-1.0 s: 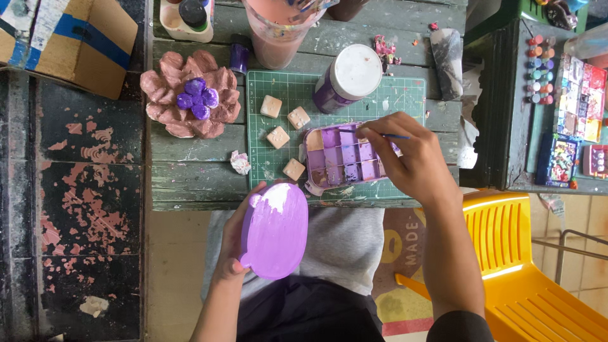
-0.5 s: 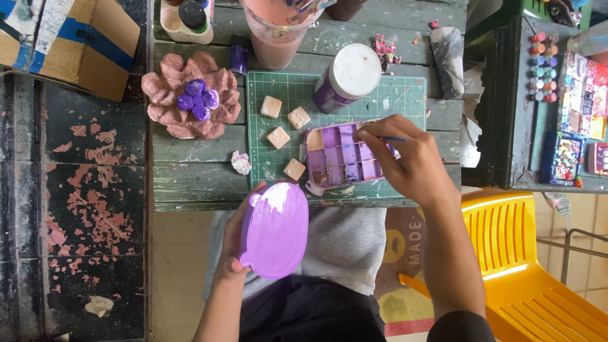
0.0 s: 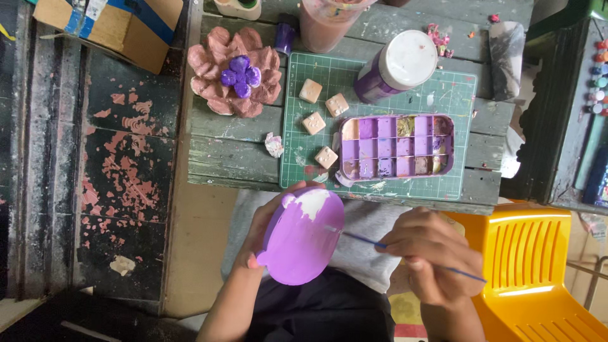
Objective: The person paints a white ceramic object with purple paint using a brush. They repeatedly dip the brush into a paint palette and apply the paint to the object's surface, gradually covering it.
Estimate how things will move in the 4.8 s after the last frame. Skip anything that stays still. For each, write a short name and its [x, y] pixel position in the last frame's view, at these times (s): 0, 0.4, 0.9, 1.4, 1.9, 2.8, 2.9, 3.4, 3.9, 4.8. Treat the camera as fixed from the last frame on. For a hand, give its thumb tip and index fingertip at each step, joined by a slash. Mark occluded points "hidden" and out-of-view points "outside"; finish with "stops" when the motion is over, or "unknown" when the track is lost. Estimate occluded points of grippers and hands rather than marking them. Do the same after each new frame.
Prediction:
purple-painted oval ceramic dish: [302, 236] [302, 241] [301, 244] [299, 250] [300, 254] [306, 249] [306, 249] [308, 250] stops
thin blue paintbrush: [405, 254] [378, 283] [395, 264] [389, 231] [390, 222] [414, 280] [391, 283] [390, 284] [390, 283] [416, 264]
left hand: [250, 263]/[306, 186] [247, 270]/[306, 190] [246, 275]/[307, 191] [236, 278]/[308, 194] [233, 278]/[310, 195] [250, 281]/[312, 194] [251, 281]/[313, 194] [255, 283]/[314, 195] [259, 284]/[315, 196] [264, 279]/[314, 195]
right hand: [408, 252]/[395, 243] [365, 285]/[369, 272] [397, 265]/[392, 256] [401, 235]/[395, 229] [401, 227]/[394, 221] [405, 269]/[398, 262] [393, 279]/[387, 276] [389, 277]/[388, 272] [390, 277]/[383, 274] [406, 249]/[399, 247]

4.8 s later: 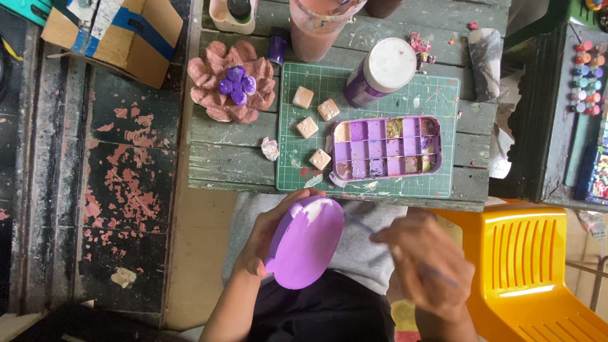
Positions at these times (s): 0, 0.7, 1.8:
purple-painted oval ceramic dish: [306, 242] [303, 222] [299, 172]
thin blue paintbrush: [403, 252] [495, 35] [434, 153]
left hand: [261, 270]/[308, 193] [256, 252]/[305, 172] [264, 183]/[294, 140]
right hand: [394, 238]/[387, 236] [471, 18]/[464, 18] [431, 147]/[425, 142]

